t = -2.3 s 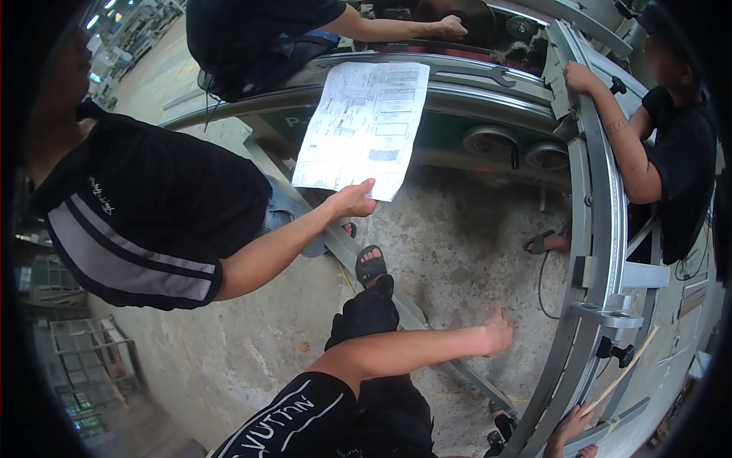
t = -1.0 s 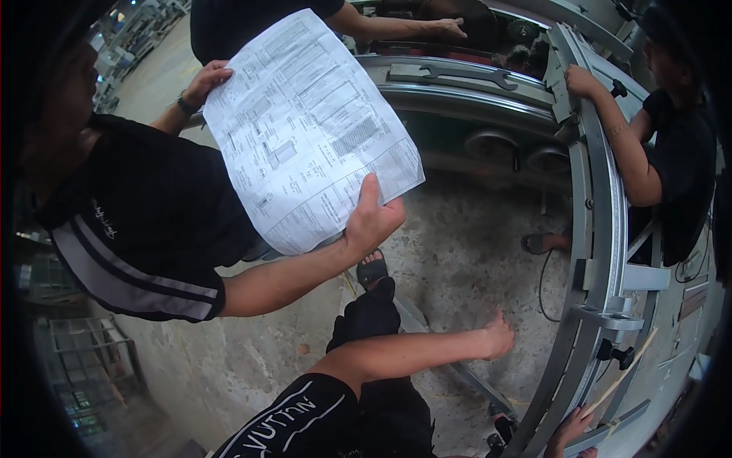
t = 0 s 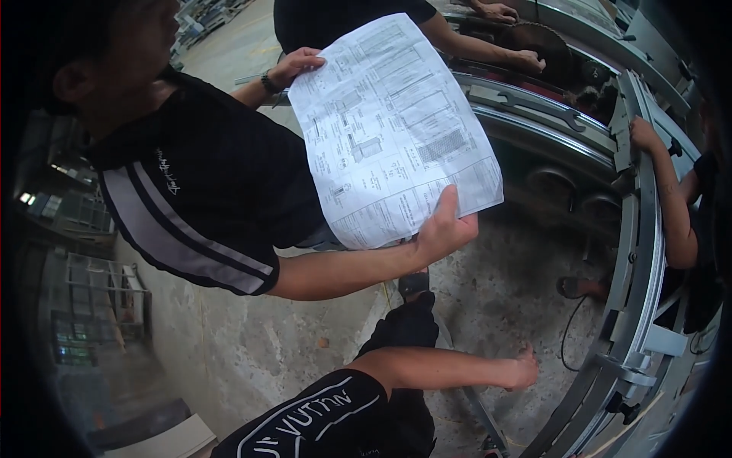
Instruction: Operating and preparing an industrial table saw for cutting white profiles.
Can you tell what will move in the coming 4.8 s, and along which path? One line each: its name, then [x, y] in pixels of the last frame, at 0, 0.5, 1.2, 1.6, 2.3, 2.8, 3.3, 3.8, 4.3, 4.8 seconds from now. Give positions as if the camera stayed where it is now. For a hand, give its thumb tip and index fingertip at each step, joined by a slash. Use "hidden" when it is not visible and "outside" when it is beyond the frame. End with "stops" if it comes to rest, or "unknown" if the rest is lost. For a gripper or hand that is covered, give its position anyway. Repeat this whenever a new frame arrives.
thin wooden stick: [630, 426] [631, 425] [631, 427] [632, 426] [631, 427] [620, 432] stops

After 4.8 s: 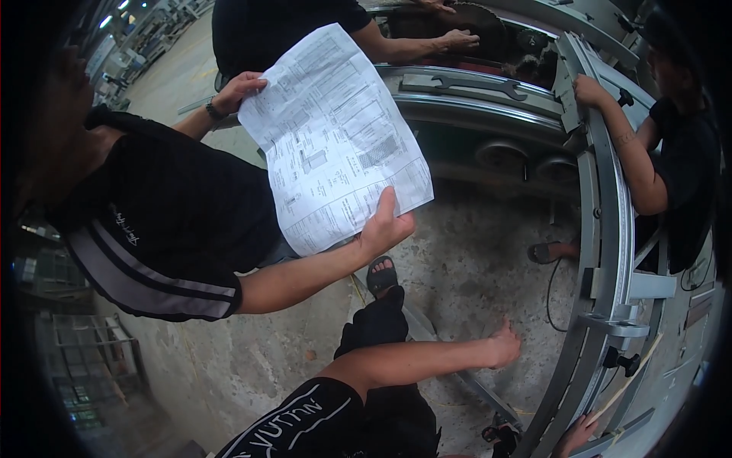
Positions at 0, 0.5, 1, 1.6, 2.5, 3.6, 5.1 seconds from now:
thin wooden stick: [629, 382] [630, 382] [629, 384] [630, 382] [643, 357] [645, 342] [642, 347]
left hand: [501, 360]/[507, 353] [497, 361]/[506, 352] [499, 361]/[505, 353] [500, 362]/[508, 354] [524, 342]/[528, 336] [538, 320]/[539, 316] [532, 323]/[536, 318]
right hand: [587, 415]/[593, 415] [585, 417]/[594, 414] [586, 416]/[592, 415] [586, 417]/[593, 414] [609, 388]/[612, 397] [612, 387]/[619, 377] [609, 391]/[617, 381]

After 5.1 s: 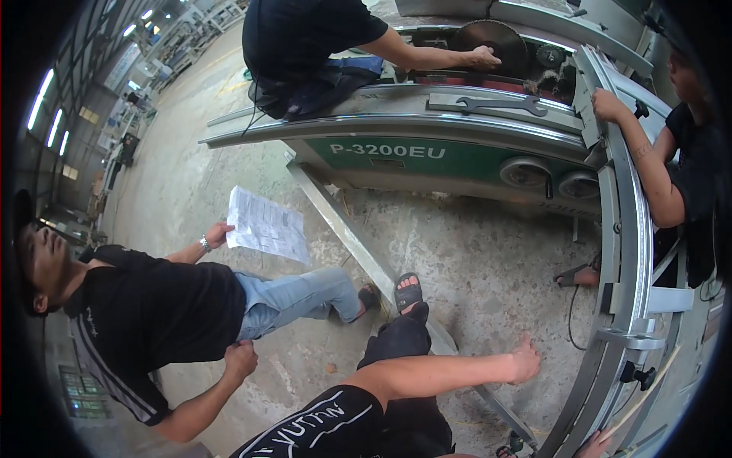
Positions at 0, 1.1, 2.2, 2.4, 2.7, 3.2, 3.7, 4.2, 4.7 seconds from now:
thin wooden stick: [646, 395] hidden hidden hidden hidden [643, 406] stops
left hand: [519, 376]/[527, 369] [535, 367]/[536, 361] [535, 365]/[540, 358] [529, 368]/[532, 363] [524, 375]/[530, 361] [514, 377]/[521, 371] stops
right hand: [605, 437]/[612, 430] [605, 398]/[619, 389] [588, 364]/[596, 352] [584, 356]/[590, 343] [603, 393]/[609, 379] [599, 441]/[604, 440] stops

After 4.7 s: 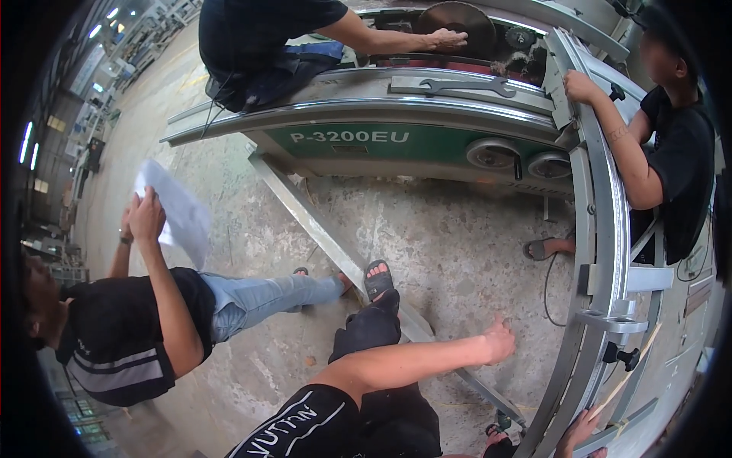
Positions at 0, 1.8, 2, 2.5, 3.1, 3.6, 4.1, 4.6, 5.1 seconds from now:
thin wooden stick: [629, 372] hidden hidden hidden hidden hidden [644, 369] [636, 372] [635, 372]
left hand: [500, 353]/[501, 349] [538, 347]/[549, 335] [541, 348]/[552, 336] [529, 353]/[541, 343] [498, 351]/[506, 338] [499, 351]/[508, 338] [494, 353]/[500, 348] stops
right hand: [589, 409]/[595, 408] [610, 427]/[609, 409] [613, 431]/[613, 407] [610, 418]/[612, 391] [591, 406]/[591, 392] [592, 382]/[601, 374] [592, 409]/[597, 406] stops

